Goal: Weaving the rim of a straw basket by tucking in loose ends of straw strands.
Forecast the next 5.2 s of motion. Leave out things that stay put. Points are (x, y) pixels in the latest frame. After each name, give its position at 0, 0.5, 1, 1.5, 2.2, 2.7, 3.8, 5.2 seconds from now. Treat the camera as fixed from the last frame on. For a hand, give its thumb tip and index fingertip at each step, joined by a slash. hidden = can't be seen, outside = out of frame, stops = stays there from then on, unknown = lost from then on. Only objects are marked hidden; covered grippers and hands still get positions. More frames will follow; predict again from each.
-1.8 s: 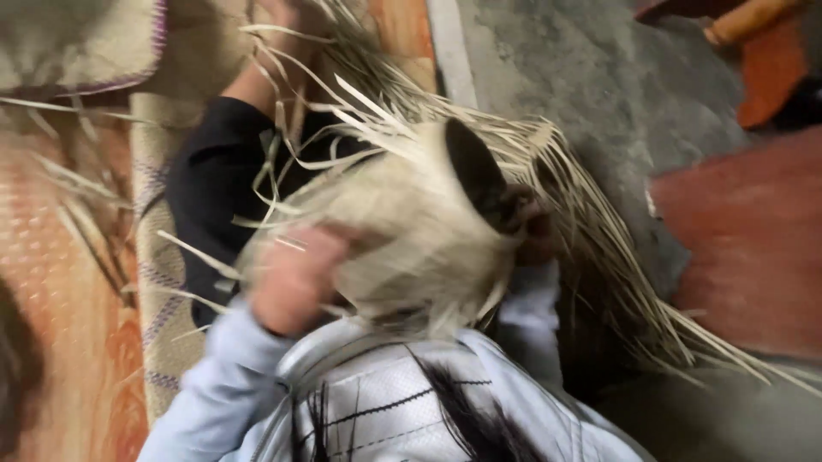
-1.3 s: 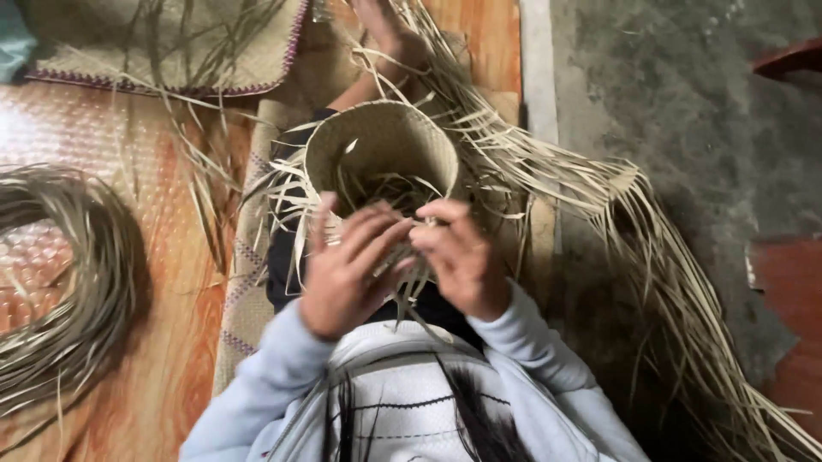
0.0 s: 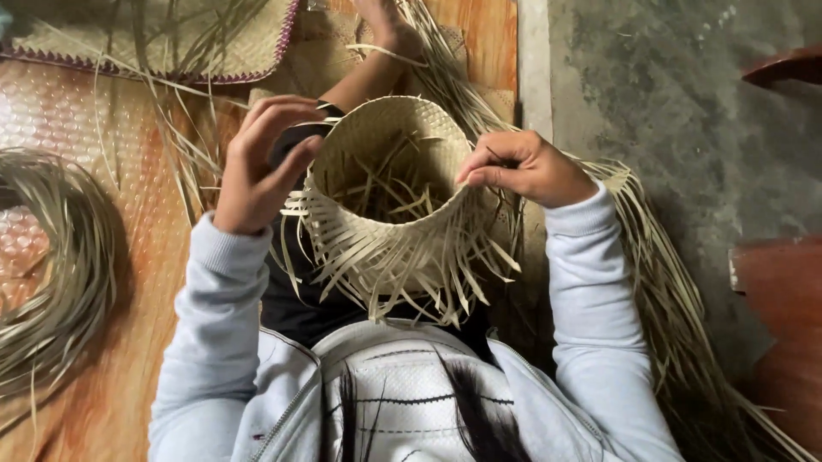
woven straw basket: (392, 186) (408, 171) (370, 184) (340, 204) (359, 197) (349, 197) (332, 194) (330, 193)
dark-handled metal weaving tool: (498, 162) (469, 188) (437, 216) (404, 245) hidden hidden hidden hidden
left hand: (326, 139)/(327, 114) (327, 112)/(351, 81) (375, 218)/(381, 181) (352, 231)/(353, 212) (348, 218)/(341, 245) (350, 232)/(343, 238) (335, 223)/(327, 237) (327, 236)/(323, 215)
right hand: (467, 177)/(464, 181) (474, 199)/(476, 209) (329, 285)/(346, 272) (382, 251)/(378, 244) (348, 254)/(357, 265) (354, 262)/(358, 271) (334, 261)/(349, 270) (342, 255)/(359, 265)

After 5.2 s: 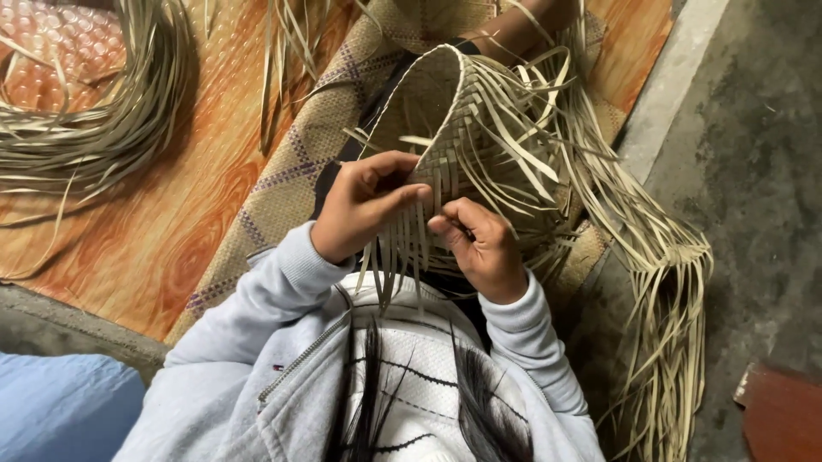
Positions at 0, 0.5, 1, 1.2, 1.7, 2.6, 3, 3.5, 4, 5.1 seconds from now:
woven straw basket: (452, 148) (489, 126) (487, 138) (497, 135) (520, 185) (521, 201) (511, 190) (509, 179) (509, 172) (490, 176)
dark-handled metal weaving tool: hidden hidden (487, 276) hidden hidden hidden (555, 190) hidden hidden hidden
left hand: (432, 191)/(435, 167) (505, 181)/(518, 175) (500, 204)/(521, 167) (513, 194)/(531, 176) (519, 192)/(496, 193) (503, 206)/(504, 206) (490, 185)/(490, 201) (472, 193)/(489, 202) (477, 184)/(470, 216) (441, 152)/(492, 156)
right hand: (432, 216)/(442, 232) (459, 223)/(463, 238) (457, 249)/(466, 260) (439, 264)/(455, 245) (559, 243)/(542, 224) (552, 222)/(565, 190) (519, 228)/(531, 177) (498, 210)/(491, 191) (484, 209)/(477, 198) (538, 212)/(520, 198)

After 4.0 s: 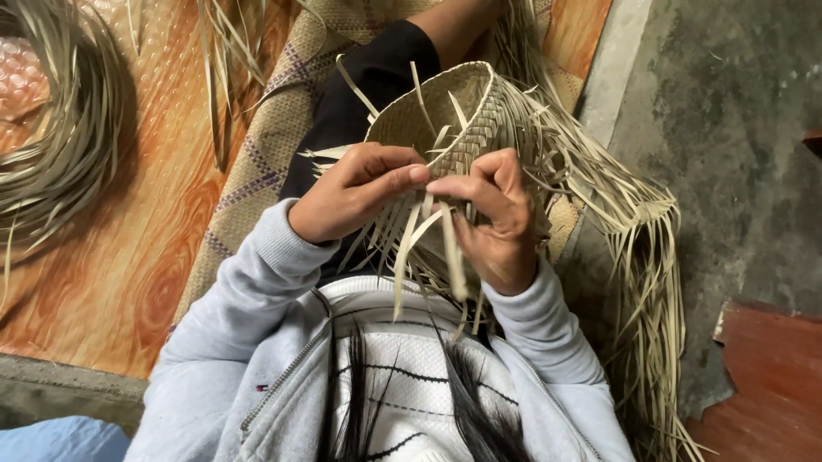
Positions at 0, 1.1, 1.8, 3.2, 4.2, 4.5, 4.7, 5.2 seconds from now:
woven straw basket: (456, 154) (436, 162) (452, 159) (452, 156) (438, 149) stops
left hand: (424, 172)/(424, 205) (381, 145)/(437, 141) (393, 209)/(435, 140) (391, 180)/(406, 142) (345, 115)/(344, 80) (387, 217)/(391, 210) (389, 242)/(363, 235) (383, 164)/(393, 166)
right hand: (439, 196)/(429, 186) (490, 192)/(466, 181) (484, 184)/(437, 177) (456, 189)/(431, 181) (432, 176)/(431, 179) (431, 174)/(432, 174) (427, 177)/(430, 175) (424, 176)/(428, 175)

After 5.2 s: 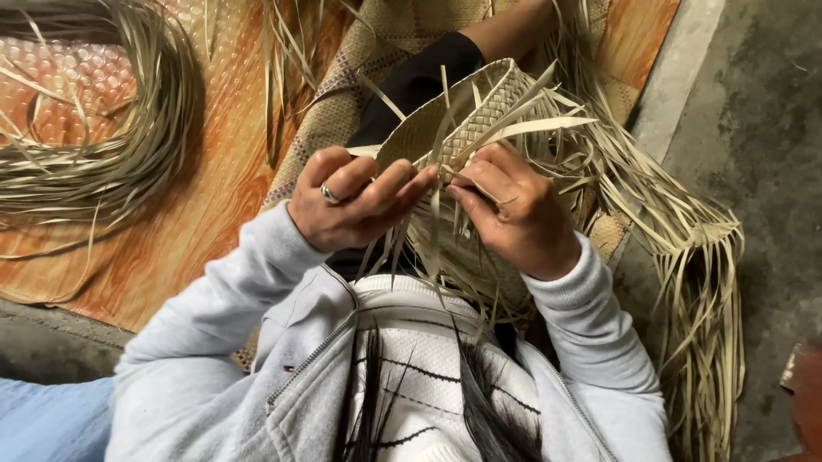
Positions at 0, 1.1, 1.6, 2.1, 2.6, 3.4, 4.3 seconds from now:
left hand: (415, 168)/(424, 171) (386, 180)/(375, 173) (395, 180)/(390, 175) (409, 197)/(399, 198) (420, 181)/(414, 173) (417, 217)/(431, 192) (415, 204)/(416, 199)
right hand: (454, 183)/(458, 183) (451, 192)/(451, 189) (454, 196)/(455, 191) (462, 197)/(464, 192) (474, 182)/(474, 181) (469, 182)/(472, 183) (453, 186)/(462, 182)

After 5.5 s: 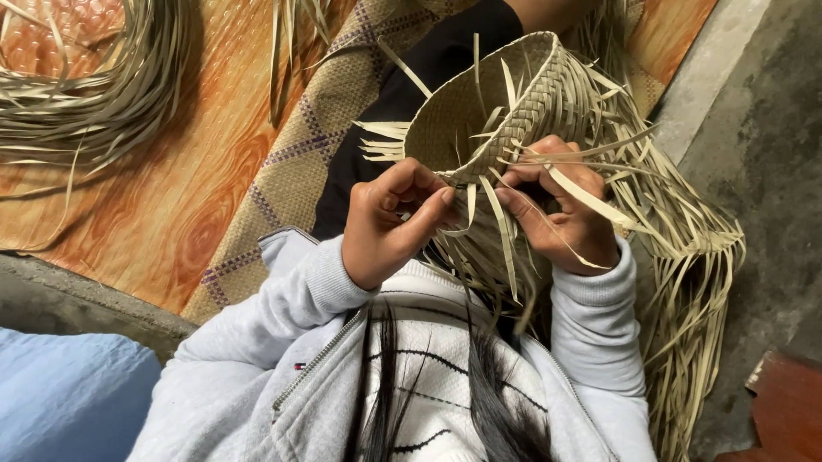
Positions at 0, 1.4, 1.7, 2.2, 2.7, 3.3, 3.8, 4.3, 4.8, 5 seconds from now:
woven straw basket: (503, 139) (499, 138) (498, 138) (499, 134) (507, 139) (519, 148) (520, 151) (523, 148) stops
left hand: (452, 191)/(451, 197) (444, 194)/(440, 202) (446, 192)/(441, 202) (454, 186)/(447, 186) (463, 192)/(455, 151) (481, 171)/(473, 204) (475, 206)/(477, 195) (479, 188)/(481, 176) (479, 178)/(472, 179) (495, 190)/(480, 174)
right hand: (492, 188)/(501, 183) (487, 184)/(498, 179) (488, 184)/(498, 179) (487, 182)/(498, 177) (496, 189)/(496, 184) (520, 204)/(504, 190) (549, 211)/(509, 197) (557, 209)/(516, 193) (577, 214)/(543, 193) (567, 222)/(555, 196)

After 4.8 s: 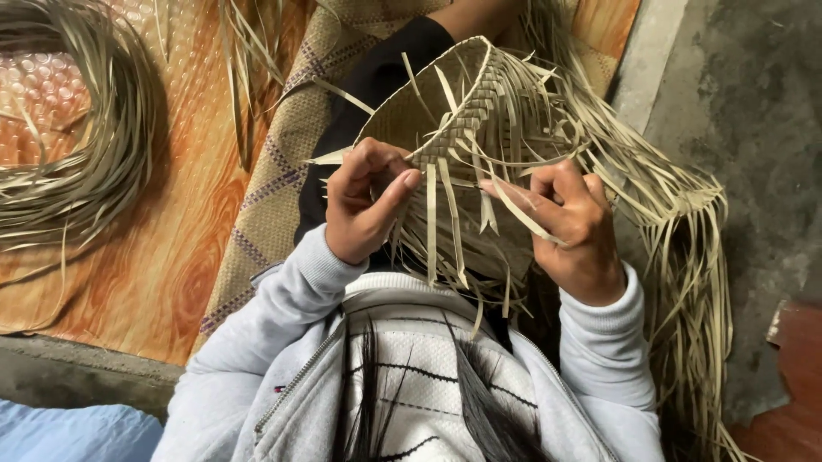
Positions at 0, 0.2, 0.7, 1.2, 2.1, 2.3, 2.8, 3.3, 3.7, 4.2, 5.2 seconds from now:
woven straw basket: (456, 141) (456, 140) (464, 145) (485, 151) (467, 147) (465, 147) (471, 142) (479, 146) (472, 141) (465, 148) (486, 189)
dark-handled metal weaving tool: hidden hidden hidden hidden hidden (538, 206) (558, 204) (556, 213) (539, 241) (564, 225) (642, 176)
left hand: (417, 178)/(411, 180) (436, 187)/(419, 174) (454, 188)/(448, 184) (466, 203)/(455, 188) (461, 188)/(446, 188) (460, 187)/(444, 188) (435, 161)/(440, 175) (452, 192)/(446, 174) (454, 174)/(450, 164) (452, 181)/(456, 136) (502, 168)/(526, 176)
right hand: (524, 194)/(484, 181) (517, 204)/(497, 181) (523, 224)/(541, 176) (555, 204)/(555, 207) (494, 190)/(508, 208) (498, 190)/(512, 206) (514, 182)/(526, 200) (513, 199)/(528, 217) (495, 212)/(512, 230) (530, 225)/(545, 199) (549, 172)/(589, 177)

